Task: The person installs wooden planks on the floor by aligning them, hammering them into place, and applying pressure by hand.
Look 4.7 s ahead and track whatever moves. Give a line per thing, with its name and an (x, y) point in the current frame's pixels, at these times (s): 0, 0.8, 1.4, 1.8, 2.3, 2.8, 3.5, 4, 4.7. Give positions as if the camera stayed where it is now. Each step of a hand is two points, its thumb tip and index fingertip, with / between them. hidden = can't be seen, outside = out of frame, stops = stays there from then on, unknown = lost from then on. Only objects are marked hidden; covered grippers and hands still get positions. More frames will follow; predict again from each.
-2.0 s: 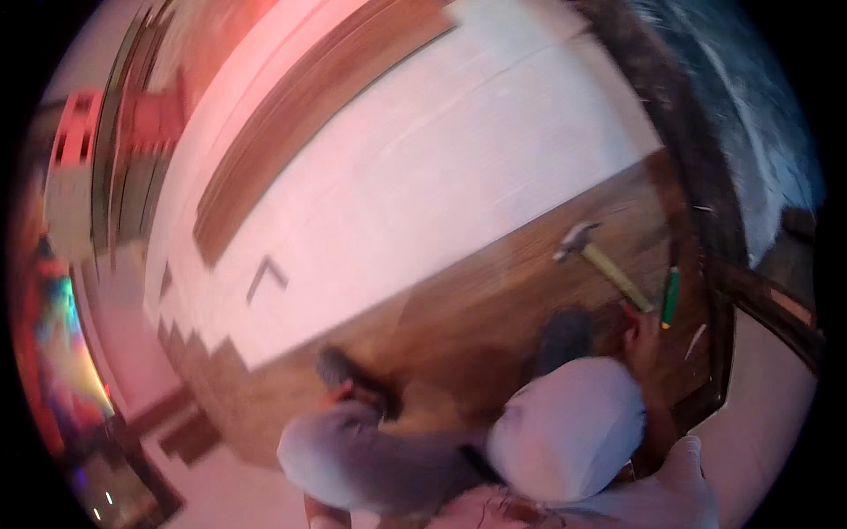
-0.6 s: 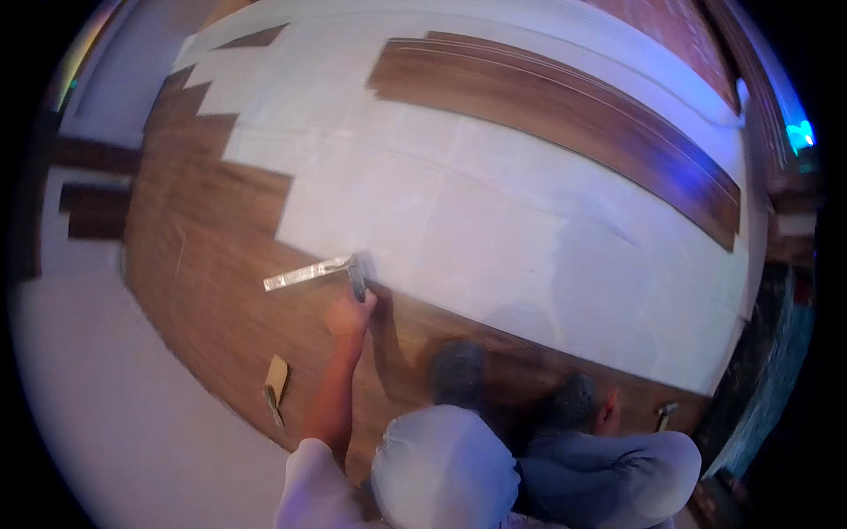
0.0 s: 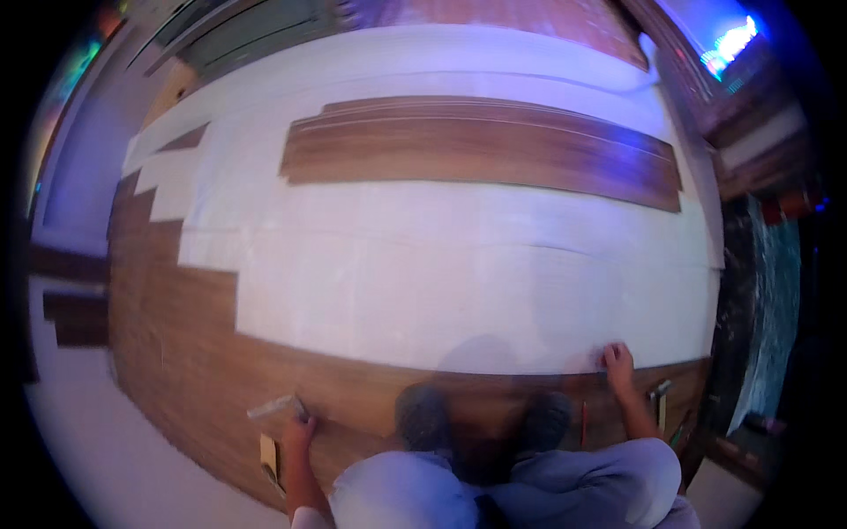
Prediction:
wooden floor plank: (483, 153) (501, 160) (510, 252) (495, 315) (493, 322) (472, 323) (438, 315) (425, 302) (417, 303)
left hand: (315, 420)/(301, 422) (344, 370)/(340, 377) (346, 266)/(363, 256) (331, 321)/(339, 308) (319, 344)/(328, 346) (338, 364)/(343, 351) (344, 350)/(350, 341) (316, 336)/(319, 331) (311, 341)/(313, 339)
right hand: (608, 346)/(606, 353) (545, 172)/(537, 177) (563, 268)/(553, 262) (545, 353)/(534, 350) (514, 367)/(506, 362) (534, 340)/(529, 343) (570, 295)/(590, 294) (540, 289)/(564, 286) (530, 292)/(555, 290)

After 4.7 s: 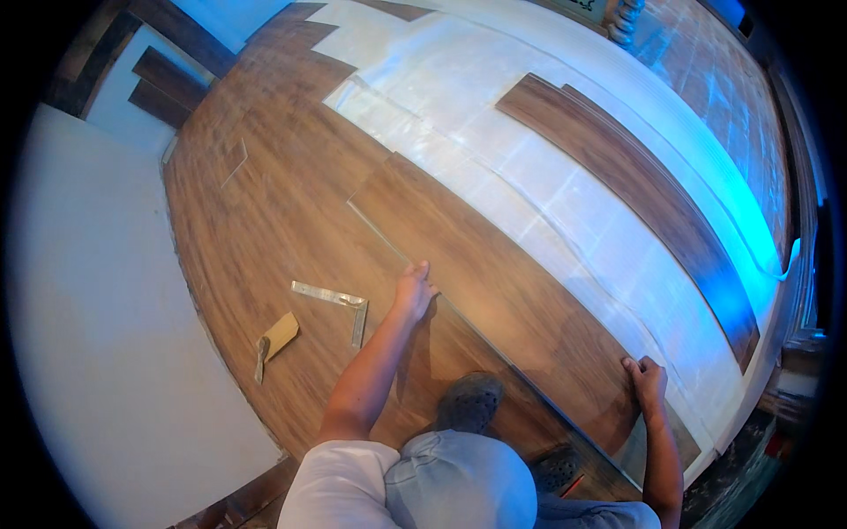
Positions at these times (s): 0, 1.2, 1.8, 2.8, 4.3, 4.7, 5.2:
wooden floor plank: (519, 302) (518, 296) (515, 294) (516, 298) (523, 328) (549, 358) (551, 364)
left hand: (425, 262)/(427, 262) (423, 260)/(429, 260) (419, 260)/(429, 260) (428, 267)/(429, 273) (412, 260)/(385, 235) (521, 310)/(543, 277) (509, 301)/(532, 279)
right hand: (627, 362)/(640, 374) (646, 376)/(661, 391) (651, 377)/(667, 393) (631, 374)/(646, 388) (598, 386)/(619, 374) (591, 386)/(613, 371) (583, 377)/(604, 362)

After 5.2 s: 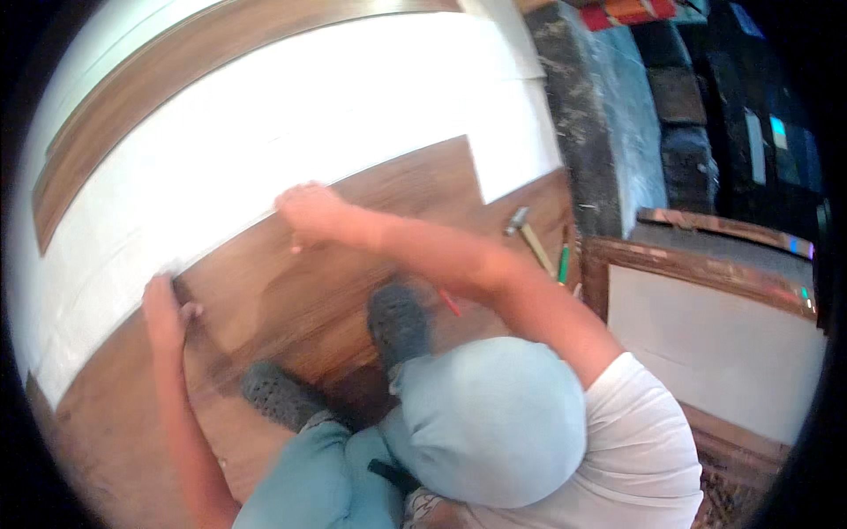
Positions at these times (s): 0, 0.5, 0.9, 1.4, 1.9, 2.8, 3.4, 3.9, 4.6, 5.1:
wooden floor plank: (265, 284) (279, 278) (274, 288) (275, 256) (253, 251) (232, 246) (237, 241) stops
claw hammer: (532, 241) (532, 241) (521, 238) (516, 180) (130, 206) (72, 325) (68, 320) (69, 324) stops
left hand: (189, 311)/(170, 282) (192, 321)/(171, 284) (207, 300)/(186, 278) (171, 313)/(158, 286) (155, 300)/(148, 289) (158, 289)/(156, 279) (157, 288)/(155, 279) (153, 295)/(151, 288) stops
right hand: (295, 248)/(292, 212) (451, 210)/(451, 200) (544, 257)/(549, 248) (522, 209)/(523, 200) (165, 191)/(164, 173) (83, 307)/(82, 295) stops

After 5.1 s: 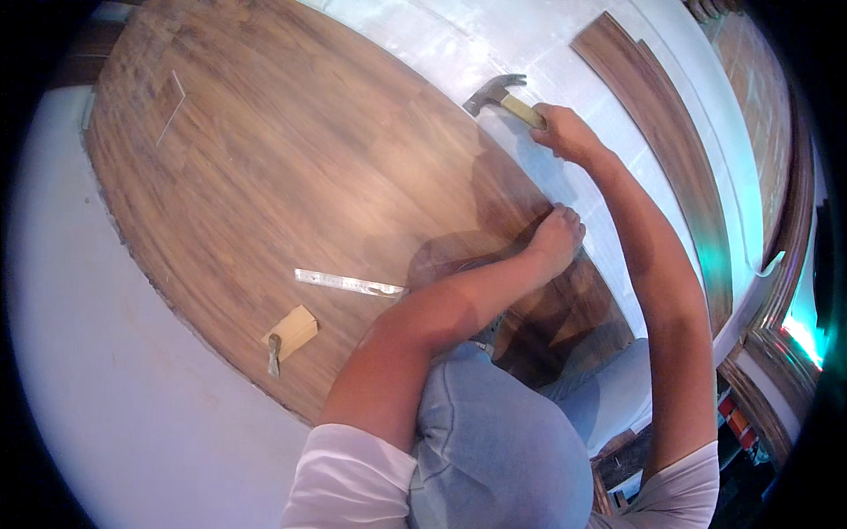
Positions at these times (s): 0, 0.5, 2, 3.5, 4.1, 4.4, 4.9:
wooden floor plank: (516, 222) (515, 221) (513, 290) stops
claw hammer: (515, 106) (521, 111) (569, 141) stops
left hand: (571, 238)/(570, 228) (571, 236)/(568, 228) (526, 226)/(548, 210) (553, 276)/(579, 253) (568, 318)/(598, 296) (567, 324)/(595, 299) (597, 332)/(624, 309)
right hand: (537, 129)/(540, 124) (542, 140)/(545, 132) (633, 397)/(638, 390) (619, 372)/(634, 371) (609, 339)/(631, 335) (603, 332)/(627, 324) (603, 332)/(627, 323)

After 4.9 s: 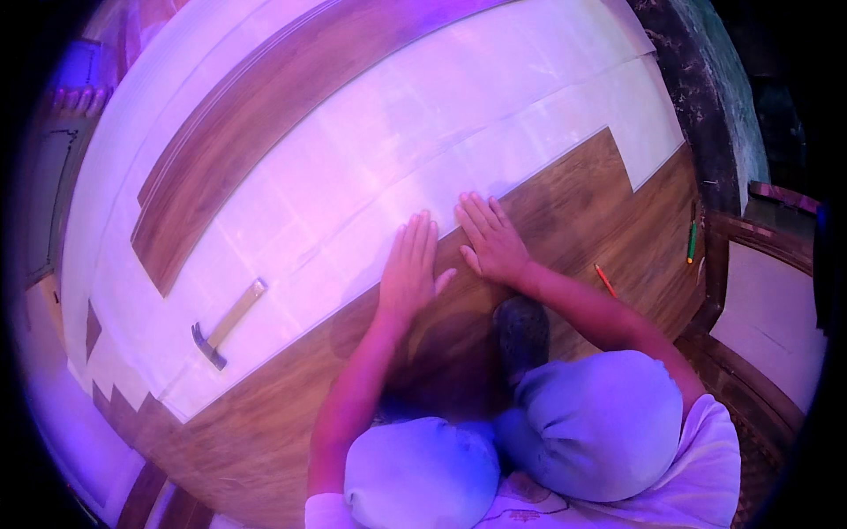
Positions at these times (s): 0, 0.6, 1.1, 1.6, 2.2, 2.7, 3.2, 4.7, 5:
left hand: (454, 270)/(432, 223) (404, 227)/(382, 185) (404, 216)/(382, 176) (400, 213)/(381, 171) (375, 207)/(356, 173) (430, 281)/(416, 247) (453, 282)/(435, 242) (421, 367)/(417, 342) (435, 374)/(426, 349)
right hand: (465, 249)/(462, 207) (465, 249)/(457, 215) (451, 249)/(434, 219) (436, 262)/(413, 240) (438, 252)/(416, 230) (438, 247)/(418, 225) (453, 235)/(434, 214) (460, 235)/(458, 223) (460, 233)/(459, 225)

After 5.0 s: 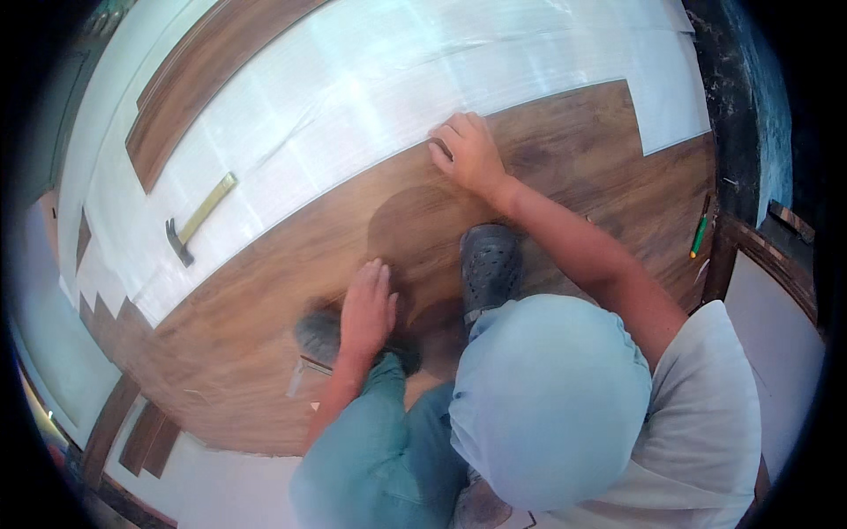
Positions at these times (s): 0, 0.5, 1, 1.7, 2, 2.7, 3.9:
wooden floor plank: (390, 205) (390, 205) (390, 205) (381, 211) (386, 213) (337, 238) (437, 180)
left hand: (391, 296)/(385, 266) (404, 218)/(390, 176) (413, 221)/(399, 178) (372, 207)/(342, 181) (372, 212)/(342, 193) (292, 202)/(290, 215) (371, 178)/(351, 181)
right hand: (438, 146)/(438, 137) (442, 161)/(438, 133) (443, 168)/(443, 135) (441, 153)/(460, 126) (444, 149)/(468, 127) (450, 130)/(480, 116) (630, 202)/(633, 192)

